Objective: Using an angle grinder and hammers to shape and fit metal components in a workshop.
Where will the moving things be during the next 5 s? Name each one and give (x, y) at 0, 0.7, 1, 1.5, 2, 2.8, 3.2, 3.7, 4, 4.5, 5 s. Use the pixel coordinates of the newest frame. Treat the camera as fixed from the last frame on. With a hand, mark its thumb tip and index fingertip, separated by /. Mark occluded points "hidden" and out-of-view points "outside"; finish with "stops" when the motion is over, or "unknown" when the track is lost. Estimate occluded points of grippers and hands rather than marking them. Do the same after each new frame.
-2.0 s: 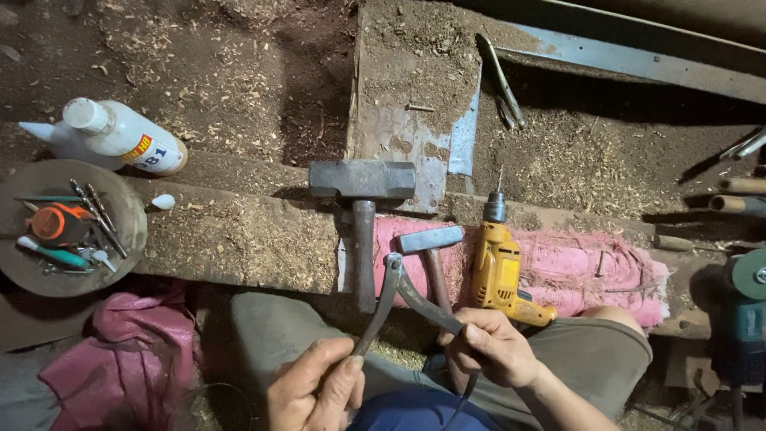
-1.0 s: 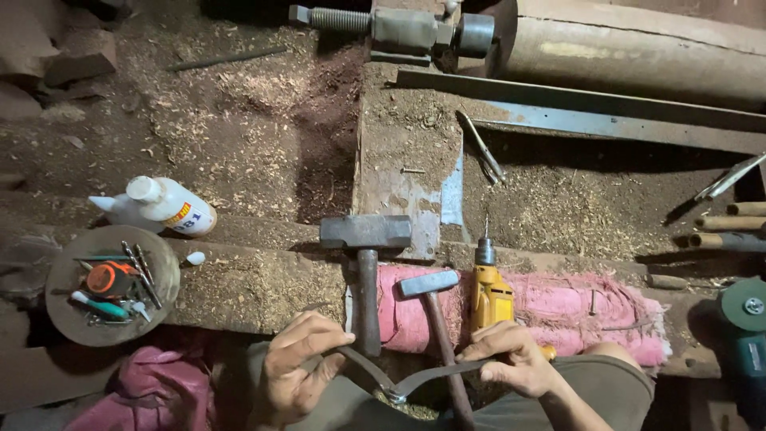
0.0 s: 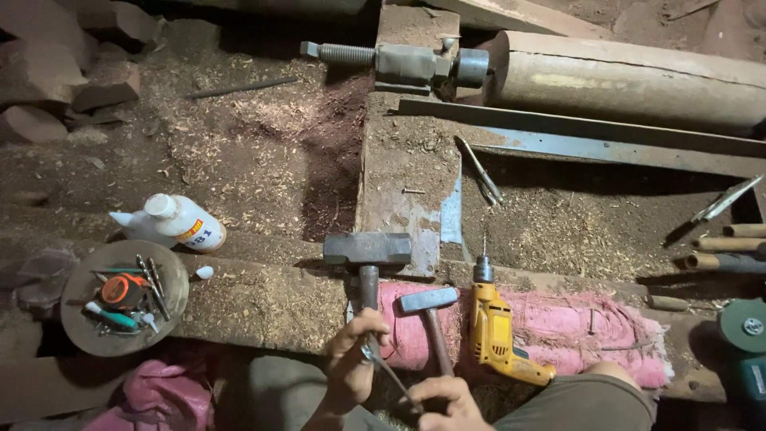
curved metal calipers: (390, 374) (392, 346) (413, 341) (429, 355) (407, 323) (407, 327) (388, 375) (364, 391) (353, 394) (363, 350) (373, 360)
left hand: (370, 342)/(387, 333) (357, 350)/(371, 338) (345, 358)/(349, 354) (348, 395)/(348, 381) (358, 347)/(374, 342) (357, 348)/(367, 334) (364, 343)/(368, 329) (359, 356)/(368, 341) (353, 361)/(373, 347) (356, 355)/(362, 346) (344, 349)/(338, 379)
right hand: (422, 424)/(410, 404) (436, 394)/(425, 381) (476, 375)/(461, 369) (509, 381)/(493, 383) (458, 364)/(439, 370) (451, 365)/(434, 374) (401, 420)/(390, 411) outside outside outside/(326, 421) (405, 405)/(403, 388)

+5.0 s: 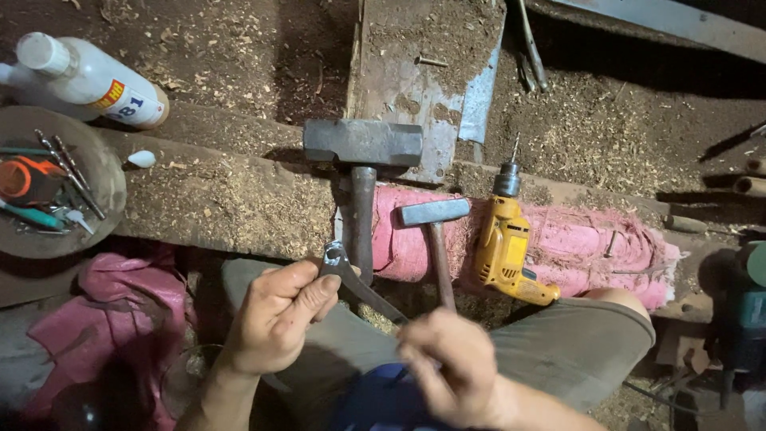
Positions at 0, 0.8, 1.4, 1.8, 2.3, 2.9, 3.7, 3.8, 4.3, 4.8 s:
curved metal calipers: (365, 293) (376, 277) (361, 264) (352, 262) (378, 208) (376, 218) (377, 211) stops
small wooden-handled hammer: (439, 257) (439, 257) (439, 257) (439, 257) (439, 257) (436, 243) (448, 186) (422, 172) (403, 156) (407, 147)
left hand: (329, 281)/(321, 313) (353, 228)/(356, 238) (355, 209)/(370, 206) (351, 200)/(368, 197) (353, 157)/(342, 180) (348, 157)/(328, 190) (353, 153)/(335, 187) (353, 153)/(337, 189) (353, 152)/(337, 183) (354, 153)/(341, 182)
right hand: (402, 345)/(401, 329) (383, 349)/(376, 337) (357, 329)/(356, 309) (344, 332)/(342, 304) (387, 240)/(380, 243) (427, 275)/(458, 247) (452, 215)/(451, 187) (430, 203)/(428, 163) (420, 181)/(419, 141) (419, 177)/(422, 134)

